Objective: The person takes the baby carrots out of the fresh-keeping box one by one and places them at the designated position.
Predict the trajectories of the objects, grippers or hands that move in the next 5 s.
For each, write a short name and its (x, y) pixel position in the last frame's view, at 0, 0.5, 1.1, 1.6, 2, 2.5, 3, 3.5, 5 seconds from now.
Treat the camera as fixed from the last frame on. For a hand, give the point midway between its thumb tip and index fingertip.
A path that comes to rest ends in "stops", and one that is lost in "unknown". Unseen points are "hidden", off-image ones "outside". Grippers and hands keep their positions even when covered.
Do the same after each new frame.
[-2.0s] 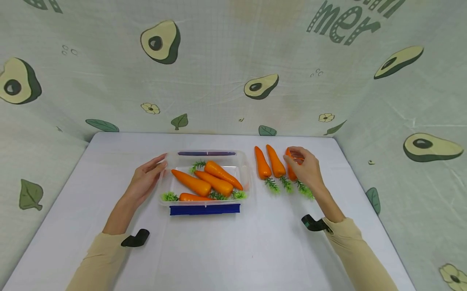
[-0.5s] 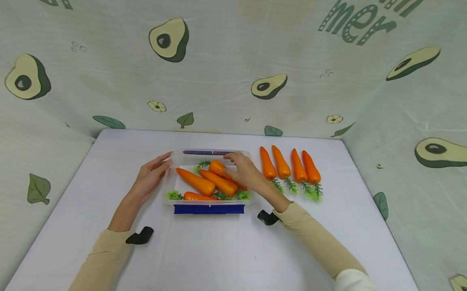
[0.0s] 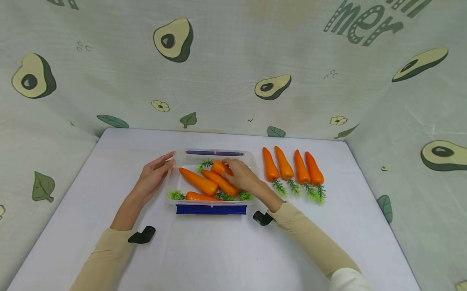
orange toy carrot with green leaves: (226, 172) (226, 172) (233, 163) (252, 162) (270, 174) (276, 191) (273, 205) (275, 209) (275, 212)
right hand: (220, 169) (222, 169) (229, 155) (251, 152) (273, 163) (280, 182) (275, 195) (276, 199) (241, 172)

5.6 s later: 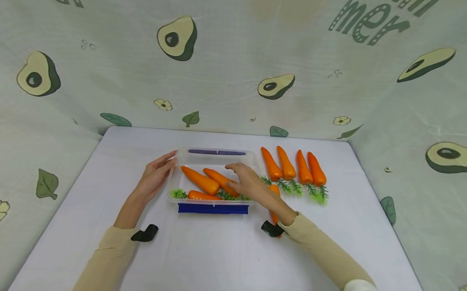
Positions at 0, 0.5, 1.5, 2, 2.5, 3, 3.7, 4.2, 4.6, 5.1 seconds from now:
orange toy carrot with green leaves: (223, 182) (223, 181) (228, 164) (247, 153) (272, 160) (291, 177) (297, 201) (297, 202) (297, 206) (297, 206)
right hand: (226, 177) (222, 183) (229, 168) (246, 157) (274, 165) (293, 184) (297, 205) (298, 205) (299, 200) (290, 186)

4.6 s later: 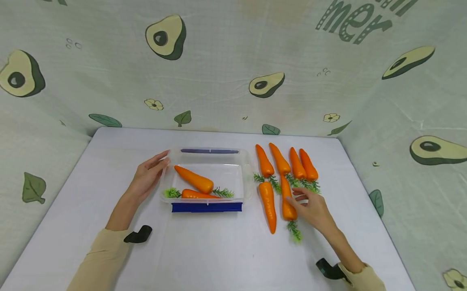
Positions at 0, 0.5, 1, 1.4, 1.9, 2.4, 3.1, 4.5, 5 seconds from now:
orange toy carrot with green leaves: (196, 179) (196, 179) (196, 179) (196, 179) (196, 179) (196, 179) (196, 179) (242, 152) (267, 155)
right hand: (292, 196) (283, 183) (260, 168) (239, 166) (215, 171) (203, 178) (203, 184) (250, 161) (276, 166)

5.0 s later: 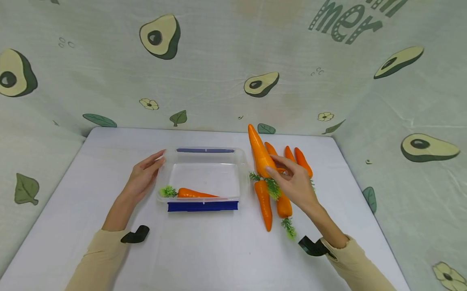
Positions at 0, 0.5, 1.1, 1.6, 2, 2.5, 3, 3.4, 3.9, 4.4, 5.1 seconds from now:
orange toy carrot with green leaves: (260, 153) (281, 169) (296, 181) (297, 190) stops
right hand: (270, 165) (290, 179) (305, 192) (306, 200) (306, 200) (302, 190) (285, 174) (267, 167) (238, 165) (217, 172) (194, 187)

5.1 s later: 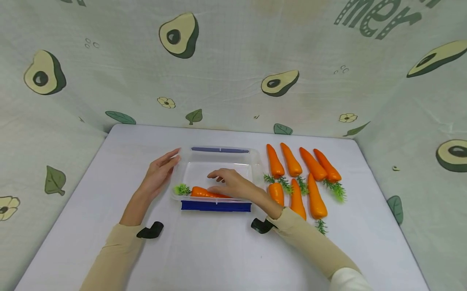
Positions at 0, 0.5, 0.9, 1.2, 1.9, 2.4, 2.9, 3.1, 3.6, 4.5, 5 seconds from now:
orange toy carrot with green leaves: (208, 193) (207, 193) (207, 195) (206, 194) (218, 186) (229, 174) (249, 165) (259, 164) (284, 167) (325, 184) (336, 199)
right hand: (208, 186) (206, 196) (207, 195) (208, 197) (215, 188) (227, 172) (248, 161) (260, 161) (286, 163) (332, 181) (343, 198)

